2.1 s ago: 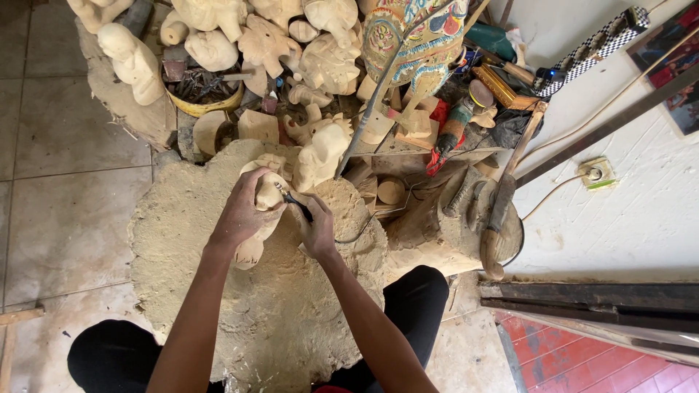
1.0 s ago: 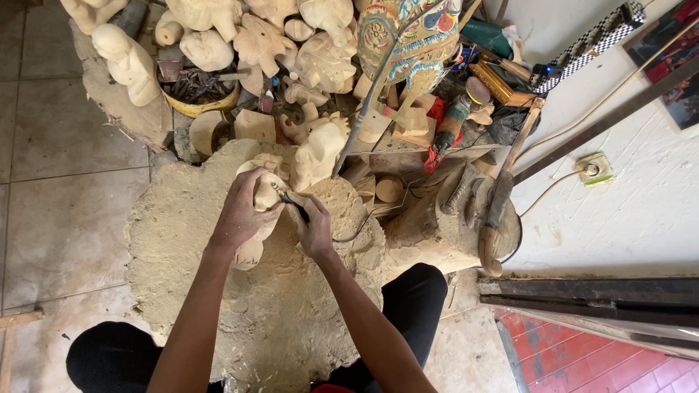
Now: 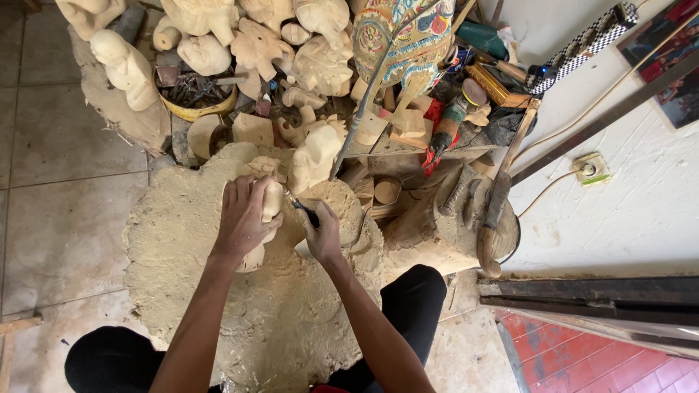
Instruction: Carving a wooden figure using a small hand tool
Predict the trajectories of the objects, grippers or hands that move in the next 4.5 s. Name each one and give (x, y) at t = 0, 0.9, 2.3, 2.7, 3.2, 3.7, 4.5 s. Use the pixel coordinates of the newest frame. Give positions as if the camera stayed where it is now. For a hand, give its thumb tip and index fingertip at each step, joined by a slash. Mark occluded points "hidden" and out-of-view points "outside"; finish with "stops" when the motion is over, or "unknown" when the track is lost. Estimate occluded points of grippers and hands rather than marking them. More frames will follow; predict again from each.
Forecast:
right hand: (298, 209)/(298, 204) (292, 209)/(297, 211) (292, 222)/(291, 214) (291, 212)/(292, 205) (291, 213)/(292, 208) (292, 216)/(293, 208) (292, 209)/(295, 203)

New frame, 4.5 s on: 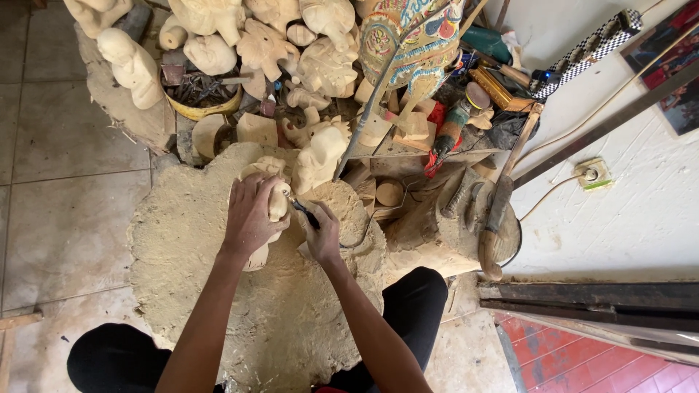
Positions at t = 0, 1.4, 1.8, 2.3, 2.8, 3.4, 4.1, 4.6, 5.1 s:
black pen-style rotary carving tool: (306, 212) (299, 228) (298, 231) (302, 225) (305, 219) (302, 220) (306, 215) (326, 207) (328, 205)
left hand: (287, 215)/(280, 178) (288, 227)/(278, 178) (279, 228)/(275, 176) (276, 219)/(266, 175) (280, 219)/(271, 178) (278, 215)/(263, 176) (281, 230)/(260, 178) (280, 228)/(266, 186) (281, 233)/(277, 180)
right hand: (296, 209)/(299, 204) (292, 227)/(294, 222) (290, 230)/(291, 222) (292, 225)/(293, 220) (296, 215)/(297, 210) (292, 218)/(291, 212) (296, 212)/(299, 209) (297, 204)/(301, 201) (303, 207)/(304, 202)

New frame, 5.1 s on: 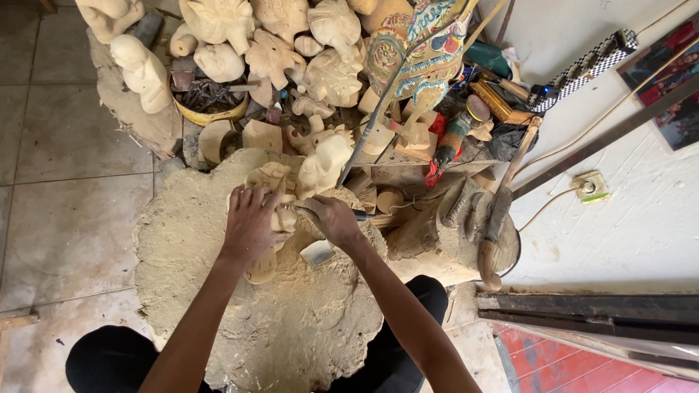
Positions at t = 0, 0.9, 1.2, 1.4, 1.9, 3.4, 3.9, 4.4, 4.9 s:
black pen-style rotary carving tool: (331, 212) (332, 212) (331, 217) (332, 216) (321, 229) stops
right hand: (306, 212)/(308, 208) (306, 212)/(306, 208) (308, 220)/(306, 218) (308, 215)/(307, 211) (306, 230)/(313, 228) (302, 220)/(310, 219) (300, 227)/(317, 234) (302, 225)/(316, 230) (304, 221)/(313, 224)

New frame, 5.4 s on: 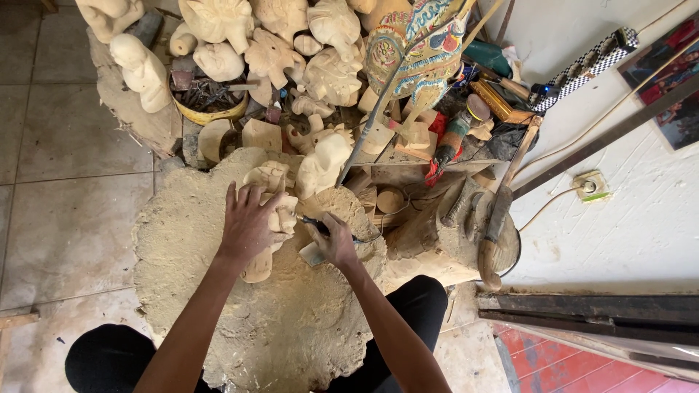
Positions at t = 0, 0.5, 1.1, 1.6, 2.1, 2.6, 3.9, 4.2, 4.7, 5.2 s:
pale carved wooden figure: (274, 228) (270, 227) (271, 228) (271, 228) (270, 229) (269, 228) (268, 227) (260, 229) (270, 228) (268, 228)
right hand: (304, 226)/(316, 228) (307, 231)/(319, 232) (303, 234)/(313, 233) (303, 235)/(314, 234) (302, 233)/(315, 234) (304, 233)/(314, 235) (303, 224)/(315, 222) (304, 221)/(306, 211) (295, 226)/(299, 218) (297, 224)/(299, 219)

